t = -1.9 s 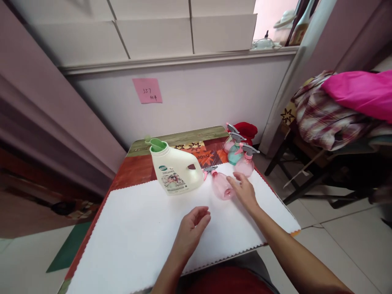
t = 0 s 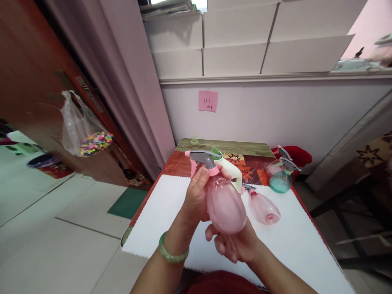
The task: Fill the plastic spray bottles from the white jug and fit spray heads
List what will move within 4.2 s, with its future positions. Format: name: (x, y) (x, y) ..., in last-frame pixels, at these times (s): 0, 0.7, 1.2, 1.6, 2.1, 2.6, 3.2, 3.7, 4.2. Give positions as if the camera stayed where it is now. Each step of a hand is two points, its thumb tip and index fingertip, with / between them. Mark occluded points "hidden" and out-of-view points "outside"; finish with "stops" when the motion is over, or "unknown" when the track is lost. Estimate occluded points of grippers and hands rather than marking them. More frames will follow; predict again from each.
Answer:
pink spray bottle: (225, 205) (229, 198) (234, 197) (234, 200) (250, 173) (242, 160) (240, 158) stops
grey and pink spray head: (202, 158) (202, 160) (208, 160) (183, 145) (164, 180) (172, 191) (175, 190) (176, 190) (173, 191)
left hand: (205, 166)/(219, 168) (214, 165)/(219, 165) (221, 165)/(225, 164) (194, 147)/(202, 145) (168, 179)/(173, 177) (175, 193)/(179, 190) (181, 196)/(182, 190) (181, 196)/(183, 190) (179, 196)/(179, 190)
right hand: (236, 194)/(205, 219) (237, 203)/(229, 191) (248, 196)/(227, 195) (236, 220)/(245, 192) (250, 184)/(260, 167) (246, 164)/(249, 151) (245, 159)/(246, 148) stops

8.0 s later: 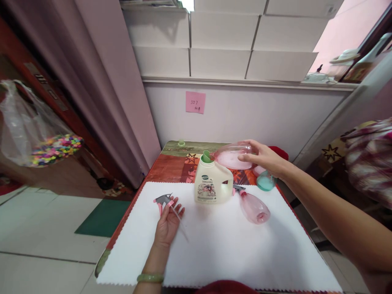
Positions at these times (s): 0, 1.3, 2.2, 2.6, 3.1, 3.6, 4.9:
pink spray bottle: (234, 156) (233, 154) (233, 153) (232, 151) (231, 150) (230, 148) (221, 142)
right hand: (237, 157)/(237, 145) (236, 154)/(237, 141) (236, 154)/(236, 142) (235, 152)/(236, 140) (233, 151)/(236, 138) (230, 150)/(234, 134) (216, 147)/(222, 125)

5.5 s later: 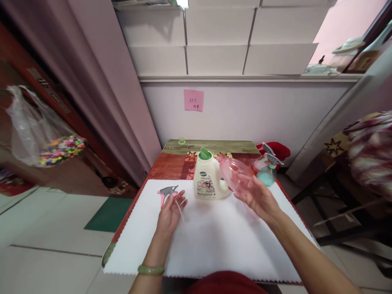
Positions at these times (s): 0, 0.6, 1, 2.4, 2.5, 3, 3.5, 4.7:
pink spray bottle: (237, 176) (231, 217) (234, 210) (239, 201) (240, 201) (241, 207) (238, 206) (287, 202)
grey and pink spray head: (168, 191) (161, 172) (191, 173) (199, 177) (200, 177) (205, 174) (204, 176) (274, 163)
left hand: (175, 193)/(177, 193) (163, 167)/(167, 168) (184, 169)/(188, 171) (200, 178)/(203, 176) (203, 179)/(203, 176) (208, 182)/(211, 177) (203, 182)/(207, 177) (229, 208)/(228, 204)
right hand: (249, 175)/(239, 174) (244, 227)/(235, 205) (237, 222)/(233, 199) (222, 217)/(239, 203) (220, 219)/(242, 201) (239, 194)/(212, 216) (228, 221)/(230, 199) (280, 218)/(284, 201)

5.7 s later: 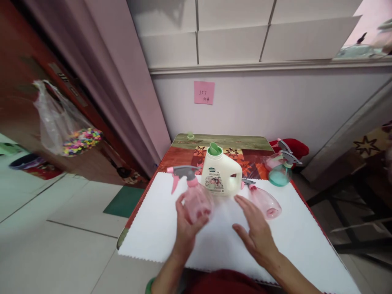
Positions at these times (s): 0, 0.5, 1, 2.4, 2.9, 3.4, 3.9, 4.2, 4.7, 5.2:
pink spray bottle with head: (265, 202) (263, 203) (266, 203) hidden (177, 166) stops
pink spray bottle: (197, 203) (183, 159) (183, 155) stops
grey and pink spray head: (184, 172) (196, 153) (198, 156) stops
green spray bottle: (279, 176) (279, 176) (279, 176) (279, 176) (279, 176) (280, 173) (284, 177) (264, 199) (232, 211) (229, 214)
grey and green spray head: (290, 158) (290, 158) (290, 158) (290, 158) (290, 158) (289, 156) (308, 163) (288, 167) (213, 172) (206, 185)
left hand: (203, 214)/(186, 194) (181, 167)/(180, 154) (180, 170)/(169, 156) unknown
right hand: (233, 223)/(235, 198) (264, 212)/(275, 200) (268, 208)/(276, 203) (238, 244)/(236, 234) (240, 239)/(238, 232) (273, 176)/(297, 175) (277, 178)/(294, 176) (262, 210)/(269, 185) (253, 207)/(229, 195) (244, 206)/(218, 219)

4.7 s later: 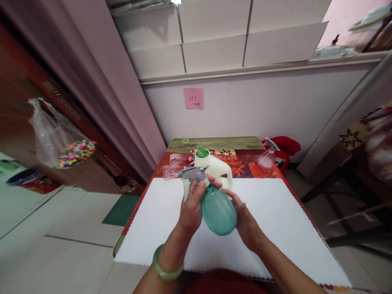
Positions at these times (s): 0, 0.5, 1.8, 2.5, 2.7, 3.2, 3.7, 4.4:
green spray bottle: (218, 210) (215, 214) (239, 206) (230, 156) (228, 153) (225, 153) stops
grey and green spray head: (193, 175) (186, 187) (123, 183) (169, 202) stops
left hand: (205, 181)/(212, 178) (201, 190)/(206, 187) (127, 177)/(143, 171) (174, 201)/(180, 198) stops
right hand: (236, 205)/(218, 195) (230, 205)/(208, 219) (240, 220)/(250, 200) (234, 167)/(242, 147) (233, 163)/(238, 144) (230, 161)/(233, 141) (228, 160)/(231, 139) (230, 161)/(231, 139)

